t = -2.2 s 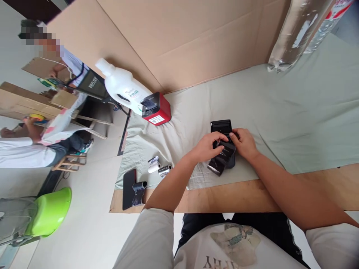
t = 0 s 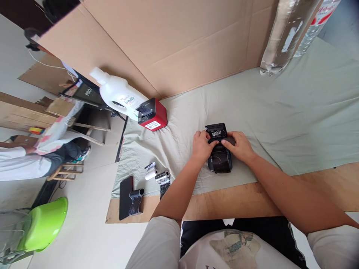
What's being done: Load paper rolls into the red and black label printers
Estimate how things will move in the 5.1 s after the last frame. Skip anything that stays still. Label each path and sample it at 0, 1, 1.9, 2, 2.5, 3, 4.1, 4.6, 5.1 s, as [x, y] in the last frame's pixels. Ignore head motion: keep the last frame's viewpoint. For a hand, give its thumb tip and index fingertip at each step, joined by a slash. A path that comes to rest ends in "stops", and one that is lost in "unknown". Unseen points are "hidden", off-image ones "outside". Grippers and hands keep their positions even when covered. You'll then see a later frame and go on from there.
black label printer: [219, 148] [219, 153] [217, 155] [216, 154] [274, 86] [277, 84] stops
red label printer with black lid: [153, 115] [153, 115] [153, 115] [153, 115] [153, 115] [153, 115] [202, 127] [218, 145] [218, 147]
left hand: [216, 141]/[209, 139] [212, 145]/[210, 138] [214, 150]/[210, 140] [211, 147]/[208, 139] [214, 144]/[214, 143] [225, 163]/[225, 157] [202, 136]/[176, 118] [232, 168]/[198, 145] [202, 170]/[193, 156]
right hand: [222, 141]/[224, 137] [219, 144]/[223, 140] [215, 152]/[219, 138] [214, 153]/[219, 138] [275, 78]/[275, 81] [285, 93]/[293, 85] [233, 197]/[214, 179] [237, 169]/[235, 159] [230, 179]/[233, 140]

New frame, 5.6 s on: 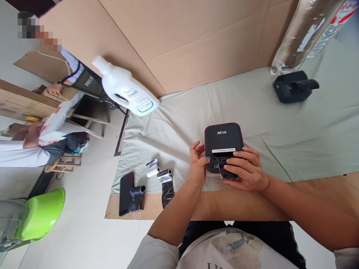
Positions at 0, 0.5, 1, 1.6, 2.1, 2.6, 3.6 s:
black printed paper roll: hidden [223, 149] [226, 148] [167, 163] [148, 185] [151, 181] [151, 181]
black printed paper roll: [164, 175] [164, 175] [164, 175] [164, 175] [164, 175] [191, 185] [227, 148]
left hand: [207, 162]/[199, 143] [211, 149]/[211, 140] [230, 148]/[225, 146] [176, 166]/[172, 159] [157, 186]/[154, 177] [191, 190]/[196, 177] [226, 139]/[227, 137]
right hand: [224, 180]/[223, 170] [227, 176]/[222, 169] [229, 174]/[225, 167] [224, 176]/[230, 165] [225, 172]/[227, 165] stops

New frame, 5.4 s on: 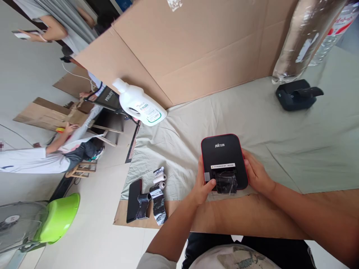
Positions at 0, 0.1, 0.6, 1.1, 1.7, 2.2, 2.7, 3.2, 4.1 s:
black label printer: [296, 96] [296, 96] [296, 96] [296, 96] [296, 96] [283, 101] [213, 154] [222, 158] [225, 158]
red label printer with black lid: [224, 162] [211, 158] [164, 122] [161, 124] stops
left hand: [214, 179]/[207, 154] [193, 166]/[193, 151] [152, 123]/[155, 122] unknown
right hand: [243, 160]/[235, 147] [230, 175]/[225, 155] [225, 184]/[218, 171] [224, 184]/[217, 172] [268, 114]/[280, 97] [274, 107]/[296, 93] [214, 169]/[217, 146] [218, 166]/[228, 137] [227, 159]/[231, 136]

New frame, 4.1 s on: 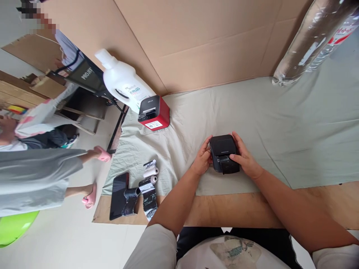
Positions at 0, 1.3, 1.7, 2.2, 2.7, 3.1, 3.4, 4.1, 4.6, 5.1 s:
black label printer: [224, 153] [224, 160] [228, 161] [229, 158] [229, 161] [227, 160] [227, 159] [227, 157] [226, 157] [228, 161]
black printed paper roll: hidden [225, 156] [225, 156] [233, 159] [235, 166] [233, 168] [234, 169] [216, 228] [214, 220] [216, 228]
left hand: [214, 147]/[211, 136] [209, 146]/[211, 150] [216, 148]/[219, 145] [222, 152]/[224, 153] [237, 156]/[232, 162] [229, 159]/[227, 156] [229, 160]/[227, 154] [209, 200]/[210, 187] [219, 209]/[215, 190] [221, 215]/[215, 195]
right hand: [228, 154]/[231, 131] [235, 153]/[227, 138] [233, 143]/[231, 143] [233, 140]/[233, 146] [232, 139]/[233, 145] [232, 138]/[233, 144] [231, 138]/[232, 143] [232, 138]/[233, 142] [232, 140]/[233, 142] [241, 166]/[238, 153]

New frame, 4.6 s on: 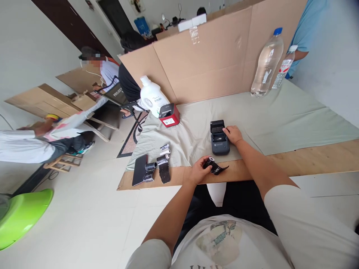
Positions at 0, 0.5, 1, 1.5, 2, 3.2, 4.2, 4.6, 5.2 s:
black printed paper roll: [209, 163] [210, 166] [208, 167] [209, 167] [172, 158] [174, 154] stops
white paper roll: [165, 150] [165, 150] [165, 150] [165, 150] [165, 150] [220, 132] [219, 132] [220, 134] [220, 136]
left hand: [213, 167]/[211, 158] [215, 168]/[211, 159] [214, 168]/[211, 159] [215, 168]/[212, 161] [175, 160]/[175, 156] [216, 131]/[221, 126] [213, 132]/[215, 128] [213, 133]/[215, 130] [214, 136]/[218, 133]
right hand: [224, 128]/[225, 132] [230, 145]/[229, 138] unknown

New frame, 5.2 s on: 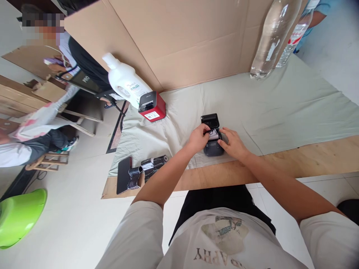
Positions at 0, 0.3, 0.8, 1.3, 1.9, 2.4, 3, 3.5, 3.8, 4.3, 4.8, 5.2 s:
black label printer: [213, 137] [213, 137] [212, 137] [213, 142] [211, 140] [238, 101] [265, 88] stops
red label printer with black lid: [152, 107] [152, 107] [152, 107] [152, 107] [152, 107] [152, 107] [152, 107] [153, 107] [160, 110] [209, 135] [215, 137] [215, 137]
left hand: [206, 135]/[210, 131] [209, 140]/[213, 138] [205, 127]/[203, 118] [208, 145]/[211, 136] [192, 143]/[195, 138] [218, 154]/[219, 142] [214, 150]/[215, 140] [160, 106]/[145, 106] [163, 109]/[150, 108] [222, 150]/[202, 137] [218, 162]/[207, 149] [200, 141]/[201, 127]
right hand: [218, 140]/[218, 131] [218, 142]/[216, 135] [219, 147]/[215, 146] [215, 150]/[214, 143] [205, 149]/[211, 132] [232, 114]/[237, 94] [246, 112]/[251, 104] [245, 142]/[242, 131] [245, 141]/[243, 132] unknown

